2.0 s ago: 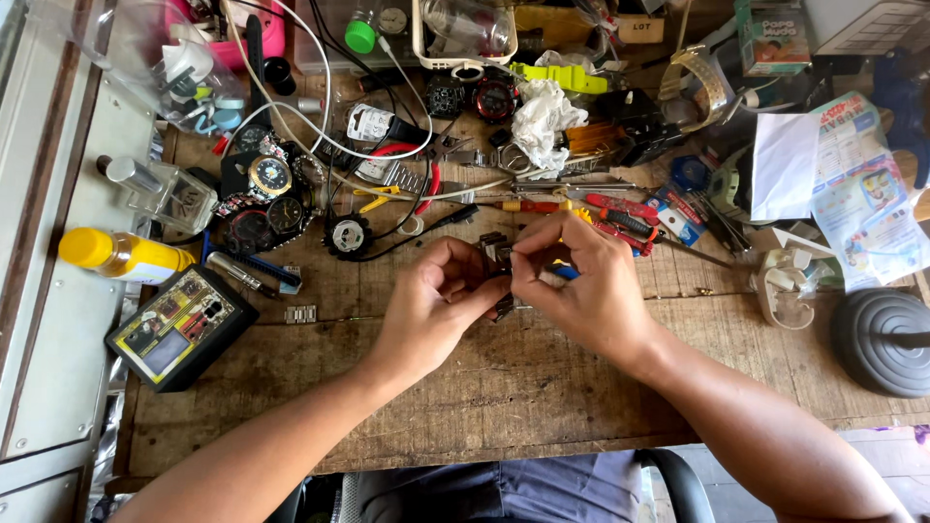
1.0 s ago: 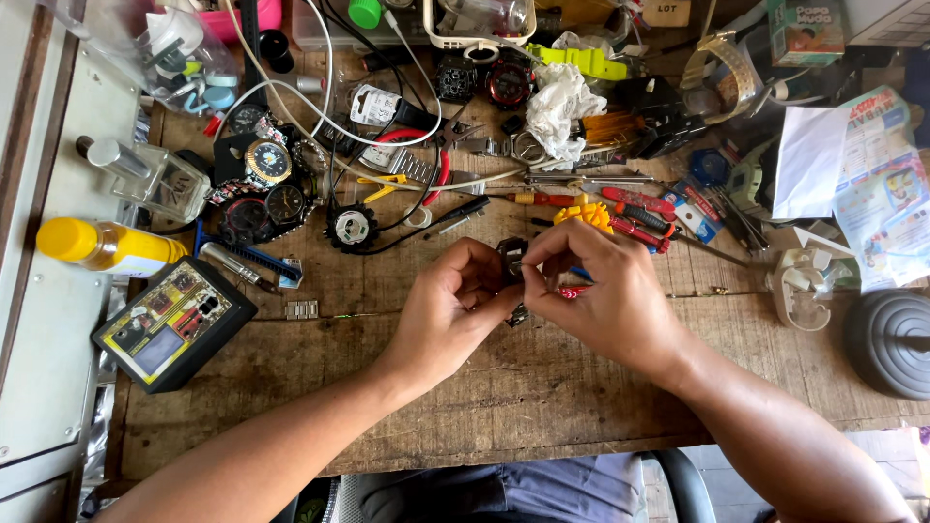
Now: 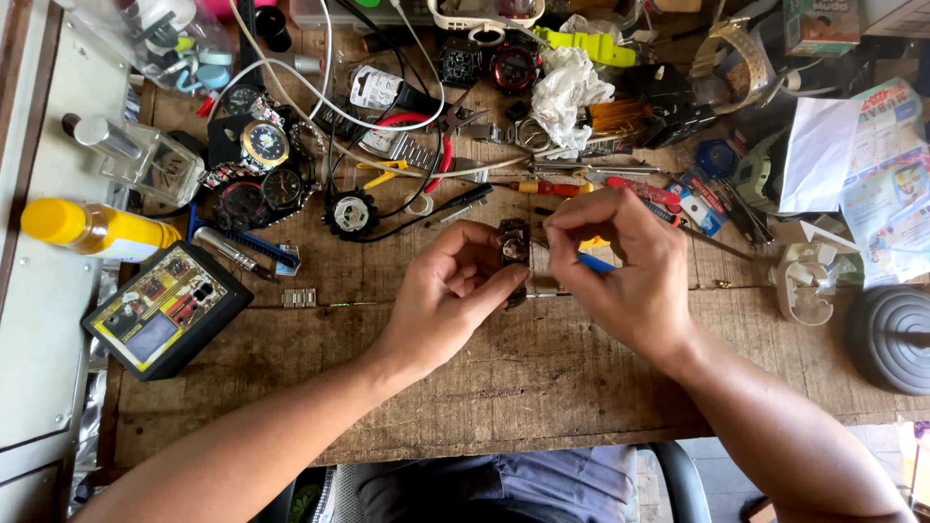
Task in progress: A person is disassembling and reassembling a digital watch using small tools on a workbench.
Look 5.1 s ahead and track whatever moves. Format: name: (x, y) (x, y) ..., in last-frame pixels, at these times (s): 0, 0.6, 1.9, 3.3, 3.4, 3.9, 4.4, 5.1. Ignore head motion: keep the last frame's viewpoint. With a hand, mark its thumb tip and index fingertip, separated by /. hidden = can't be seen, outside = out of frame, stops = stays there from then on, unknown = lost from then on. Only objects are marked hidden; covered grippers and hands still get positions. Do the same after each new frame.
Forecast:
left hand: (516, 277)/(510, 257) (520, 278)/(511, 254) (490, 257)/(491, 259) stops
right hand: (556, 234)/(559, 227) (531, 253)/(513, 228) (542, 241)/(558, 202) (539, 273)/(565, 247) (539, 275)/(566, 253) (531, 276)/(552, 245) (534, 276)/(554, 246) (526, 271)/(530, 251)

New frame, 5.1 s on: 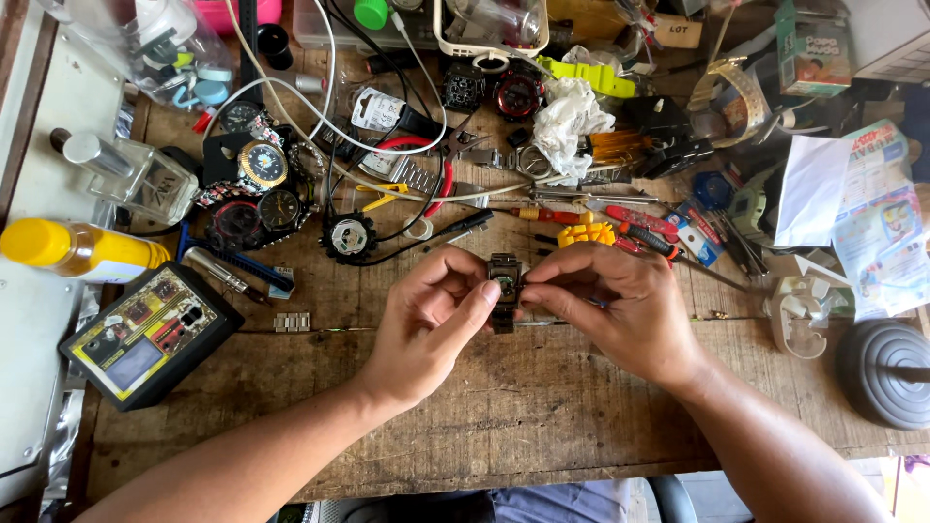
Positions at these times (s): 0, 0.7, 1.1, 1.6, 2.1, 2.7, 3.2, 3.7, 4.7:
dark metal-band wristwatch: (503, 285) (506, 285) (507, 285) (516, 292) (506, 277) (514, 284) (509, 282) (512, 288) (442, 233)
left hand: (490, 295)/(494, 296) (494, 301)/(496, 300) (499, 303)/(498, 301) (507, 315)/(506, 309) (496, 300)/(495, 298) (504, 311)/(501, 308) (498, 301)/(498, 301) (501, 308)/(496, 308) (437, 237)/(440, 224)
right hand: (527, 303)/(532, 283) (539, 302)/(538, 282) (538, 302)/(538, 285) (542, 300)/(537, 296) (533, 297)/(529, 284) (545, 291)/(528, 292) (541, 285)/(529, 282) (541, 293)/(533, 292) (486, 287)/(488, 278)

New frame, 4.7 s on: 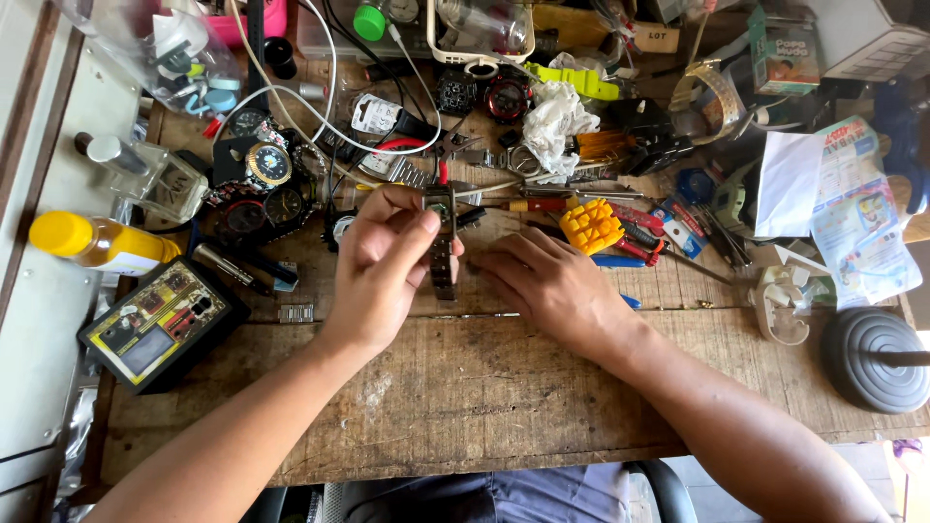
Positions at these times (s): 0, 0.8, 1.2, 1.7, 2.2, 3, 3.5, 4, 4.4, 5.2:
dark metal-band wristwatch: (439, 221) (394, 182) (294, 142) (330, 160) (385, 189) (488, 198) (500, 215) (510, 230) (440, 227) (478, 247)
white plastic watch spacer ring: hidden hidden hidden hidden hidden hidden hidden hidden (440, 230) (477, 250)
yellow plastic watch holder: (591, 227) (590, 235) (582, 234) (571, 238) stops
left hand: (434, 223)/(437, 213) (394, 202)/(384, 176) (310, 171)/(292, 120) (351, 187)/(327, 136) (400, 227)/(364, 158) (469, 261)/(458, 186) (443, 245)/(437, 195) (497, 274)/(501, 228) (437, 260)/(429, 220) (468, 274)/(473, 235)
right hand: (482, 275)/(484, 268) (575, 227)/(567, 225) (576, 227)/(565, 221) (415, 253)/(416, 240) (415, 242)/(436, 249) (521, 198)/(515, 197) unknown

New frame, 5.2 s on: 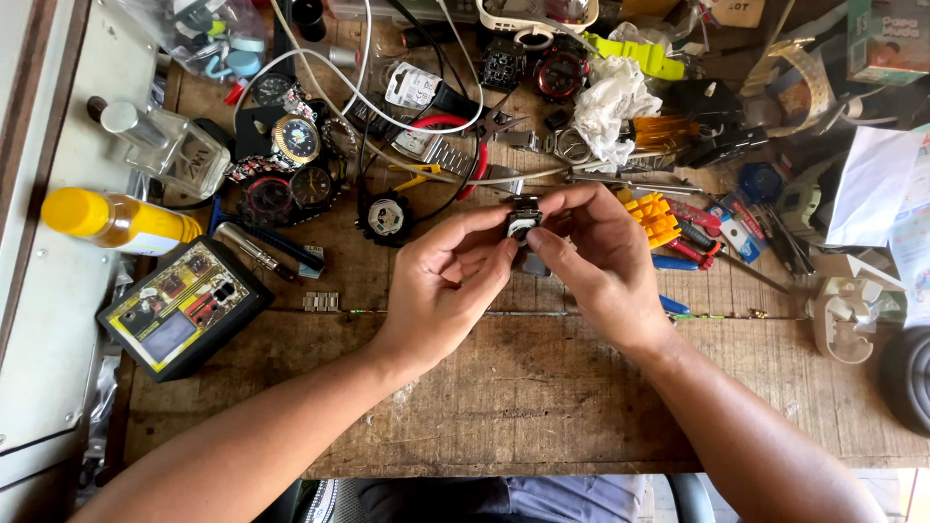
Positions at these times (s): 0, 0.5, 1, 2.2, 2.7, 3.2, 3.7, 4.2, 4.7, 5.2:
dark metal-band wristwatch: (523, 224) (525, 219) (532, 219) (527, 218) (491, 198) (490, 200) (496, 202) (492, 194) (501, 206) (508, 209)
square steel watch case back: (535, 266) (535, 266) (535, 266) (535, 266) (535, 266) (533, 263) (531, 267) (540, 238) (541, 209) (528, 214)
white plastic watch spacer ring: (522, 227) (524, 223) hidden hidden (491, 195) (490, 199) (496, 202) (492, 194) (501, 206) hidden
left hand: (511, 254)/(521, 210) (515, 245)/(527, 223) (518, 242)/(532, 213) (507, 248)/(518, 233) (493, 209)/(504, 195) (499, 220)/(498, 195) (498, 222)/(504, 190) (471, 220)/(480, 185) (487, 231)/(499, 199) (496, 237)/(502, 206)
right hand: (531, 239)/(538, 213) (535, 239)/(545, 220) (538, 228)/(546, 215) (540, 233)/(551, 220) (532, 266)/(538, 248) (527, 271)/(529, 252) (522, 279)/(531, 250) (547, 259)/(534, 235) (567, 211)/(538, 193) (550, 228)/(542, 207)

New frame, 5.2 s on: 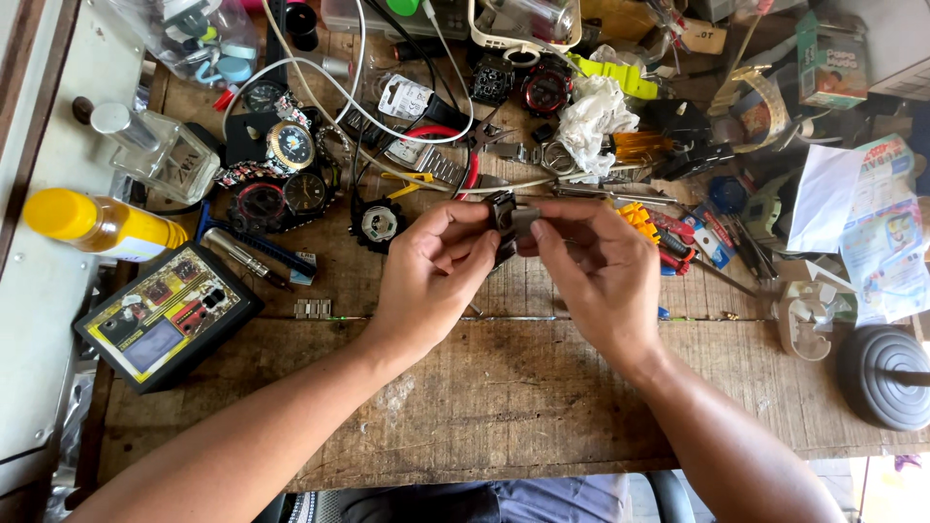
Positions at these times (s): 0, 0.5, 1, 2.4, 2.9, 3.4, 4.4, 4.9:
dark metal-band wristwatch: (503, 218) (498, 210) (507, 218) (561, 227) hidden hidden (489, 221) (521, 237)
square steel watch case back: (523, 222) (501, 208) (509, 218) hidden hidden hidden hidden hidden
left hand: (491, 244)/(496, 214) (489, 245)/(492, 216) (499, 249)/(503, 221) (551, 243)/(553, 227) unknown
right hand: (544, 236)/(536, 215) (504, 247)/(498, 222) (523, 231)/(527, 211) (581, 255)/(584, 243) unknown

